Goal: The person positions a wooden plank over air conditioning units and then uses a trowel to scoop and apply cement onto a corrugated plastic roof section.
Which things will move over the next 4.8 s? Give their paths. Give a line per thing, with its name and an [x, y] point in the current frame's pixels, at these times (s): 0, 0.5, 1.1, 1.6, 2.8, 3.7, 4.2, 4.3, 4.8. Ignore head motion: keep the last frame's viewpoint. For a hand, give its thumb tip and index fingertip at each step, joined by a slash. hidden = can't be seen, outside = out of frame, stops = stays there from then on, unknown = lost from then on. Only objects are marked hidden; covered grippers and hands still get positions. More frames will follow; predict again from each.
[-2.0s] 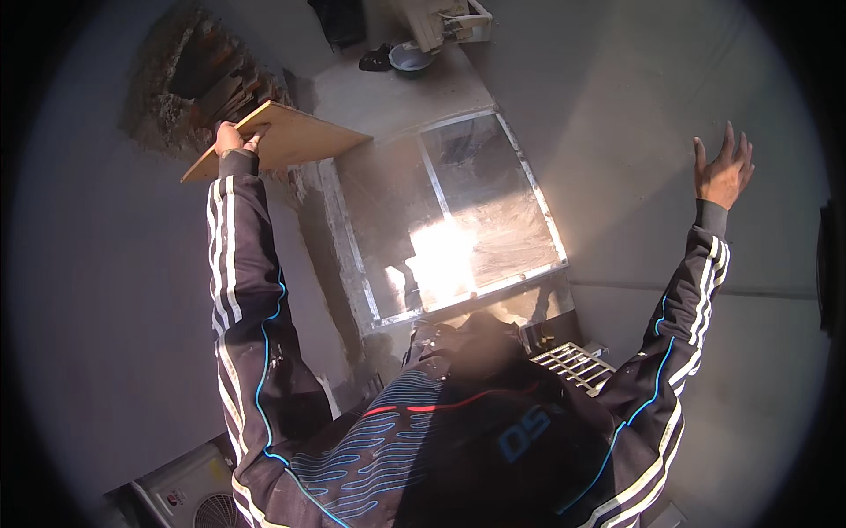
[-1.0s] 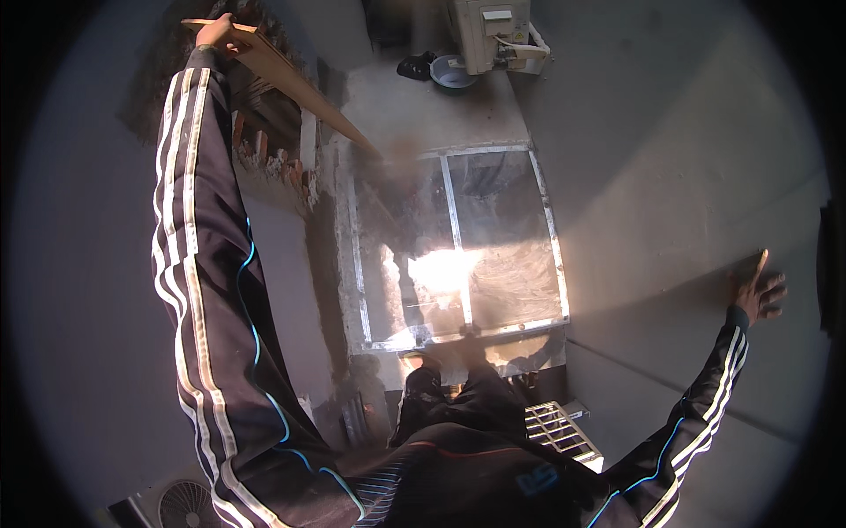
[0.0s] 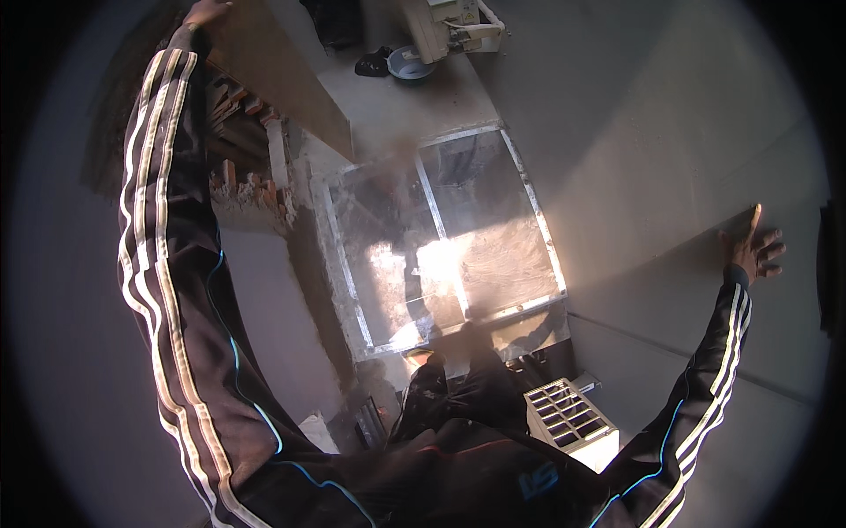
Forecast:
yellowish plywood plank: [284, 77] [335, 82] [386, 76] [452, 51] [560, 39] [418, 223] stops
left hand: [219, 11]/[209, 20] [285, 10]/[279, 13] outside outside [619, 65]/[594, 35] [410, 403]/[408, 402] [403, 456]/[407, 457] [419, 462]/[424, 461] [478, 451]/[479, 449]
right hand: [730, 239]/[759, 210] [747, 240]/[771, 203] [725, 240]/[758, 193] [722, 208]/[753, 201] [725, 218]/[745, 216] [650, 194]/[683, 191] [444, 314]/[444, 307] [427, 310]/[428, 302] [436, 309]/[434, 305]

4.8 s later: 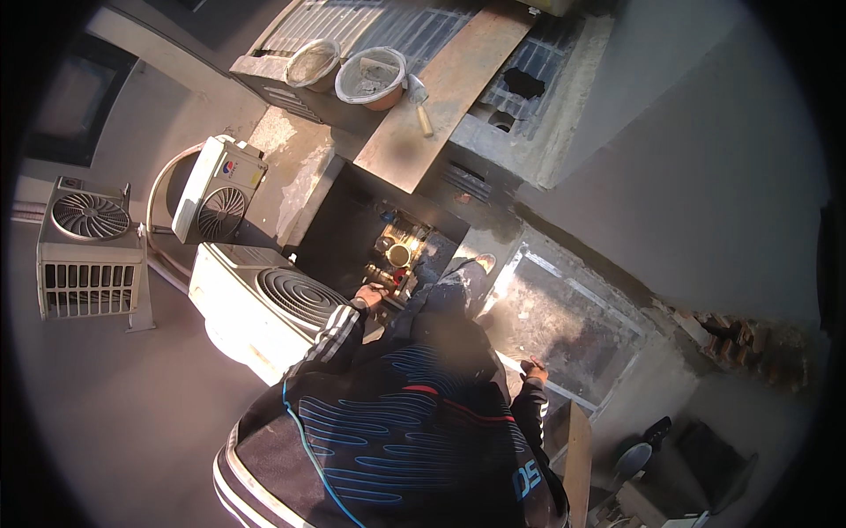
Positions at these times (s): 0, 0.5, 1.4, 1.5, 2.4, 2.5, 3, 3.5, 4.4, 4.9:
cement-stained plywood plank: [443, 95] [443, 95] [443, 95] [443, 95] [443, 95] [443, 95] [443, 95] [443, 95] [443, 95] [454, 62]
trowel with wooden handle: [420, 106] [420, 106] [420, 106] [420, 106] [419, 97] [424, 96] [536, 145] [524, 158] [526, 158] [534, 158]
left hand: [387, 285]/[388, 284] [368, 299]/[371, 298] [397, 263]/[399, 263] [402, 279]/[403, 278] [438, 344]/[436, 348] [437, 338]/[434, 342] [410, 319]/[406, 319] [400, 332]/[395, 326] [373, 218]/[375, 223] [389, 189]/[388, 201]
right hand: [529, 360]/[532, 357] [493, 330]/[489, 326] [540, 238]/[539, 223] [523, 216]/[525, 205] [421, 136]/[434, 130] [423, 137]/[436, 131] [521, 183]/[533, 184] [533, 196]/[541, 190] [529, 175]/[535, 173] [525, 164]/[529, 163]

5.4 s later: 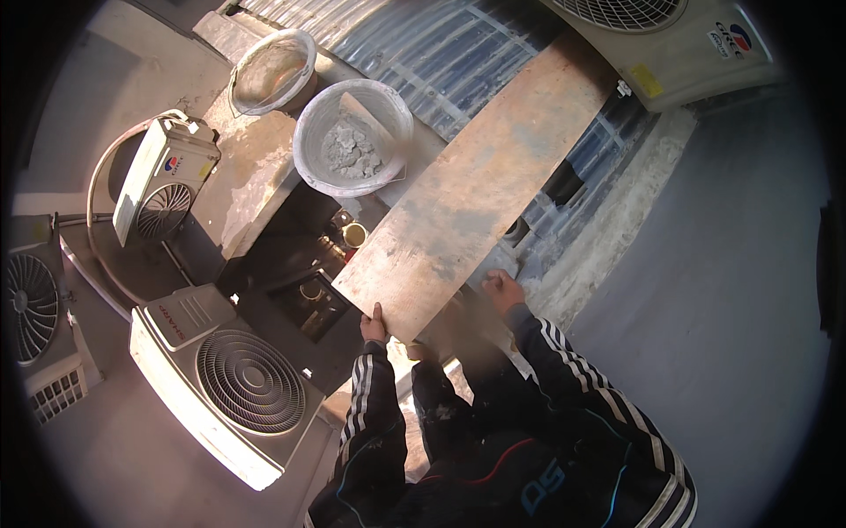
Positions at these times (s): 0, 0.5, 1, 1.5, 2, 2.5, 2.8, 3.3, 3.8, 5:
cement-stained plywood plank: [482, 185] [475, 189] [457, 213] [441, 248] [416, 264] [375, 319] [324, 398] [258, 527] outside outside
left hand: [378, 300]/[376, 308] [365, 304]/[369, 307] [350, 343]/[348, 343] [324, 412]/[325, 407] [311, 439]/[312, 433] [296, 484]/[296, 476] [278, 524]/[278, 515] outside outside outside
right hand: [485, 283]/[492, 274] [524, 207]/[544, 211] [514, 205]/[526, 217] [529, 210]/[514, 212] [511, 226]/[502, 225] [484, 272]/[477, 258] [419, 353]/[413, 328] [324, 448]/[313, 428] [312, 461]/[302, 441] [313, 483]/[296, 456]

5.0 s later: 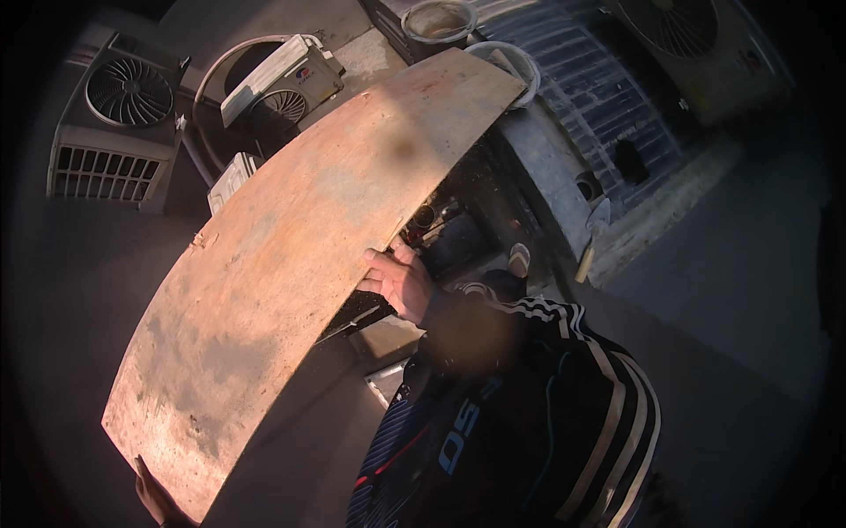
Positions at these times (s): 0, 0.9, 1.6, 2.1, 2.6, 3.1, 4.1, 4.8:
cement-stained plywood plank: [297, 244] [316, 252] [329, 234] [329, 261] [311, 271] [320, 264] [338, 283] [347, 370]
left hand: [136, 466]/[134, 453] [168, 441]/[183, 439] [173, 405]/[184, 401] [174, 390]/[182, 382] [159, 389]/[171, 385] [145, 388]/[159, 387] [94, 334]/[95, 328] [123, 236]/[134, 213]
right hand: [369, 254]/[365, 231] [376, 264]/[381, 239] [392, 279]/[402, 248] [401, 290]/[412, 257] [398, 297]/[406, 266] [398, 292]/[404, 269] [376, 353]/[373, 338] [426, 433]/[428, 422]

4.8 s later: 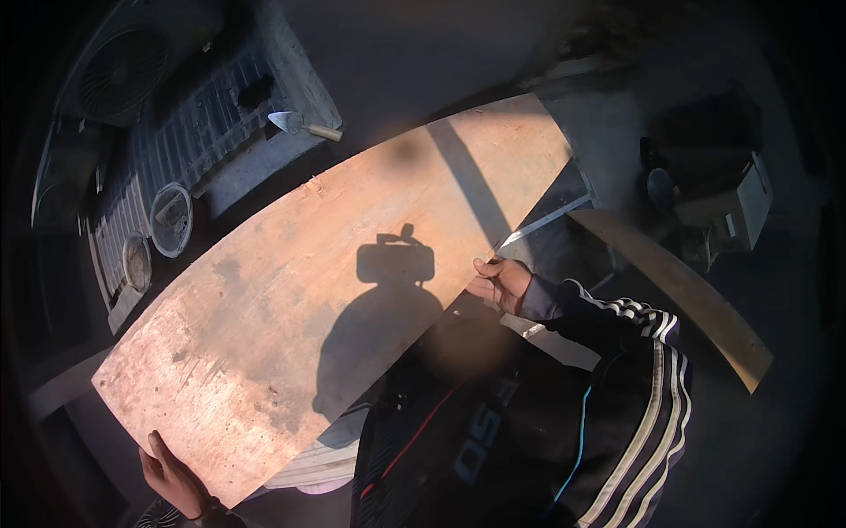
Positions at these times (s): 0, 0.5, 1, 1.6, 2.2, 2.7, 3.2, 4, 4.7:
cement-stained plywood plank: [337, 284] [576, 216] [556, 147] [560, 129] [637, 126] [763, 236] [748, 264] [721, 294] [709, 313]
left hand: [154, 438]/[155, 429] [605, 233]/[582, 215] [555, 155]/[534, 143] [560, 131]/[541, 128] [609, 119]/[596, 106] [742, 204]/[732, 177] [372, 245]/[363, 243] [372, 250]/[369, 250] [365, 244]/[360, 245]
right hand: [480, 254]/[475, 257] [619, 210]/[612, 213] [587, 200]/[590, 198] [585, 214]/[588, 209] [603, 203]/[614, 188] [739, 276]/[745, 287] [772, 320]/[765, 330] [761, 342]/[757, 361] [733, 381]/[732, 389]

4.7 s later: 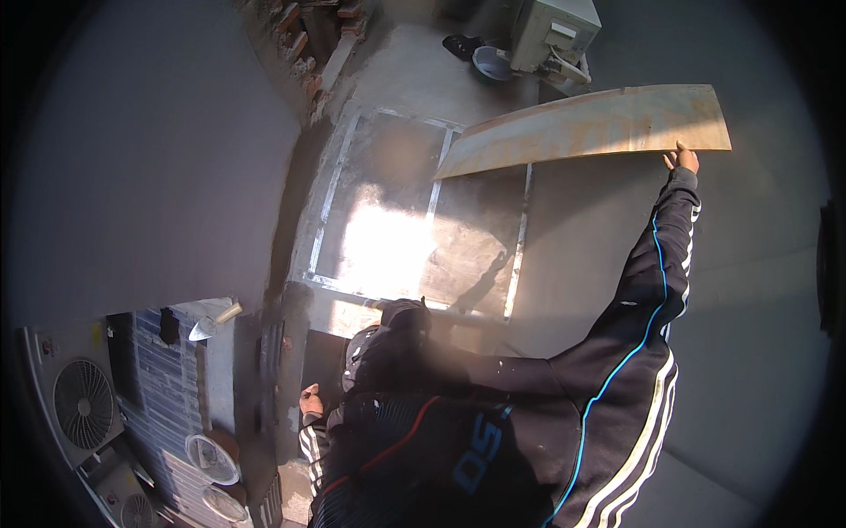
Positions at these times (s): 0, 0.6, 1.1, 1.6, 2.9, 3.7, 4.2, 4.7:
cement-stained plywood plank: [595, 125] [564, 143] [535, 142] [535, 142] hidden hidden hidden hidden
trowel with wooden handle: [214, 322] [214, 322] [214, 322] [214, 322] [214, 322] [214, 322] [218, 323] [236, 306]
left hand: [318, 383]/[317, 385] [343, 399]/[344, 404] [362, 396]/[365, 400] [392, 425]/[394, 425] [401, 391]/[404, 387] [403, 375]/[399, 373] [364, 403]/[364, 401] [220, 400]/[222, 396]
right hand: [675, 141]/[682, 144] [651, 127]/[650, 135] [427, 259]/[430, 254] [403, 241]/[396, 239] [260, 355]/[253, 357] [229, 363]/[230, 349] [216, 332]/[209, 314] [239, 315]/[236, 300]

